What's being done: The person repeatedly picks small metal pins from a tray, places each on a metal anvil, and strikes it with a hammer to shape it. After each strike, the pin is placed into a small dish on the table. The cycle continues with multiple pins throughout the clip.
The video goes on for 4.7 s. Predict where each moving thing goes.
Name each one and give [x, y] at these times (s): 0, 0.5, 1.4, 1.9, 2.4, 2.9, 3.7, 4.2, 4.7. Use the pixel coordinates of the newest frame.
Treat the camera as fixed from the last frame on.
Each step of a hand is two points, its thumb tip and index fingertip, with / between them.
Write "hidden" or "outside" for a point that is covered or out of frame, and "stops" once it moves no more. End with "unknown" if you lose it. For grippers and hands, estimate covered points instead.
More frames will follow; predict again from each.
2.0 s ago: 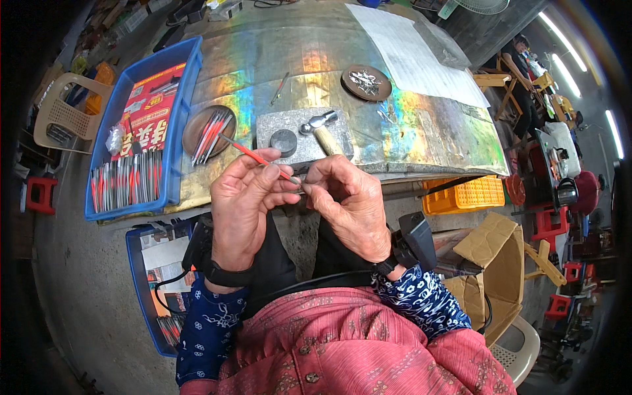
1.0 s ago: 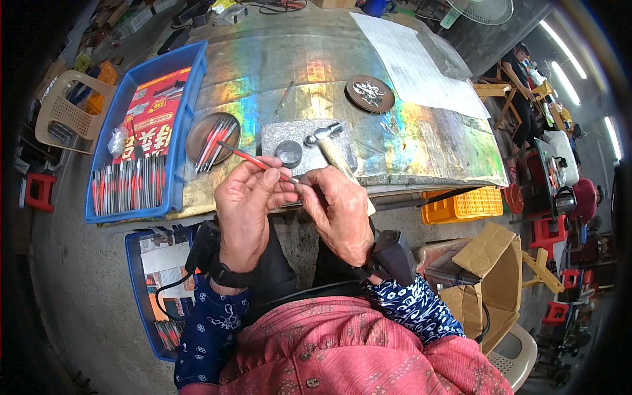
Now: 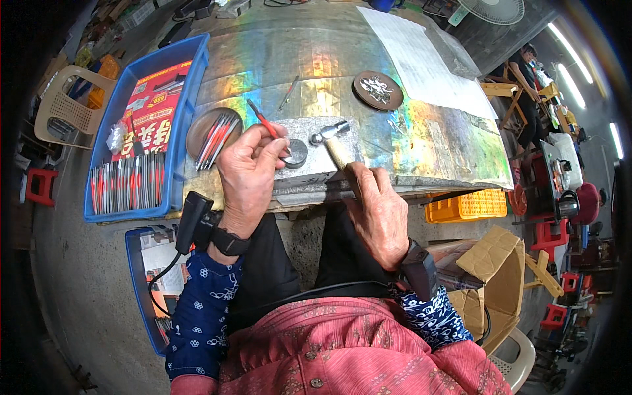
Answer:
ball-peen hammer with wooden handle: [340, 155] [386, 138] [343, 118] [355, 120] [358, 149] [341, 155] [337, 154] [337, 154] [347, 159]
red and metal tweezer-like tool: [269, 127] [295, 140] [298, 136] [298, 136] [233, 133] hidden hidden hidden hidden
left hand: [282, 138]/[285, 131] [294, 150]/[293, 138] [294, 147]/[294, 137] [294, 147]/[294, 136] [236, 149]/[232, 126] [200, 154]/[202, 152] [164, 158]/[165, 144] [165, 167]/[159, 146] [154, 171]/[149, 152]
right hand: [354, 203]/[355, 166] [400, 177]/[408, 150] [399, 167]/[390, 132] [400, 166]/[397, 136] [386, 176]/[388, 152] [367, 190]/[366, 159] [360, 190]/[365, 160] [361, 191]/[366, 159] [364, 184]/[375, 160]

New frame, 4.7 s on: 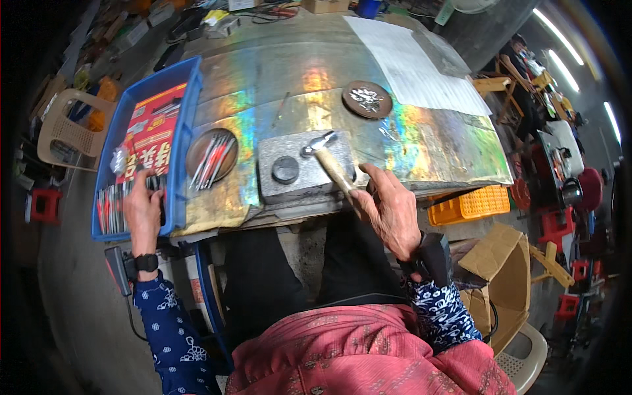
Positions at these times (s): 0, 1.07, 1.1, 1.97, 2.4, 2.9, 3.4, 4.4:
red and metal tweezer-like tool: hidden [218, 172] [222, 170] [248, 169] [255, 173] [264, 188] [264, 190] [252, 172]
small metal pin: hidden hidden hidden hidden [379, 162] [304, 218] [305, 217] hidden
left hand: [157, 192]/[151, 173] [211, 167]/[212, 158] [218, 166]/[218, 156] [258, 180]/[258, 171] [272, 183]/[273, 175] [275, 195]/[279, 186] [275, 196]/[280, 189] [266, 176]/[269, 171]
right hand: [357, 193]/[367, 169] [388, 144]/[392, 143] [387, 144]/[391, 144] [395, 152]/[397, 153] [384, 168]/[381, 163] [318, 217]/[315, 201] [318, 220]/[318, 210] [305, 205]/[313, 197]

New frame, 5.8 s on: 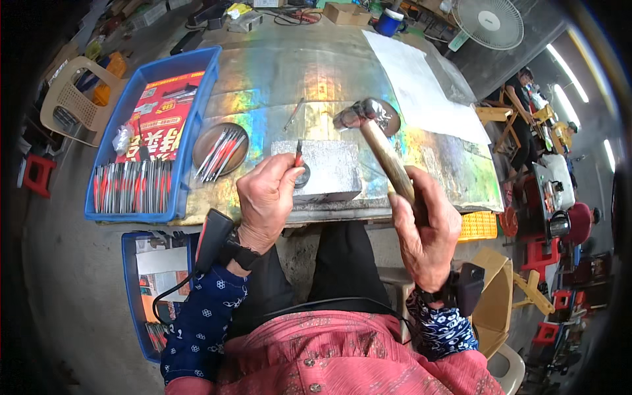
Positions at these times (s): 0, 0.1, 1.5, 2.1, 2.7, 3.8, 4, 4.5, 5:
ball-peen hammer with wooden handle: [388, 160] [376, 167] [363, 152] [358, 175] [341, 175] [342, 175] [341, 176] [348, 188] [348, 188]
red and metal tweezer-like tool: [298, 161] [300, 159] [303, 154] [234, 147] hidden hidden hidden hidden hidden
red and metal tweezer-like tool: hidden hidden hidden hidden hidden hidden hidden [146, 167] [166, 167]
left hand: [299, 168]/[295, 160] [299, 167]/[295, 160] [299, 166]/[296, 158] [248, 155]/[249, 149] [216, 169]/[216, 167] [161, 179]/[157, 154] [162, 178]/[156, 155] [152, 179]/[141, 179] [163, 155]/[161, 145]
right hand: [395, 201]/[406, 171] [393, 209]/[400, 178] [388, 192]/[392, 160] [378, 204]/[380, 179] [356, 212]/[361, 184] [358, 211]/[364, 181] [356, 212]/[362, 181] [374, 202]/[380, 188] [397, 174]/[397, 170]

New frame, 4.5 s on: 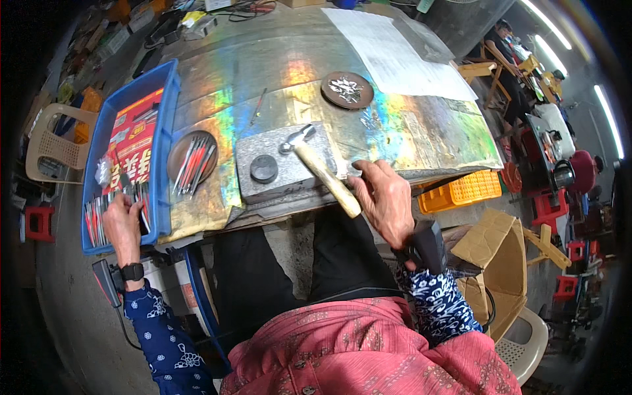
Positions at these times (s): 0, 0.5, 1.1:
red and metal tweezer-like tool: [129, 193] [140, 190] [229, 161]
left hand: [137, 203]/[127, 206] [134, 181]/[131, 171] [232, 156]/[227, 147]
right hand: [356, 180]/[359, 164] [380, 147]/[380, 142] [374, 143]/[379, 137]

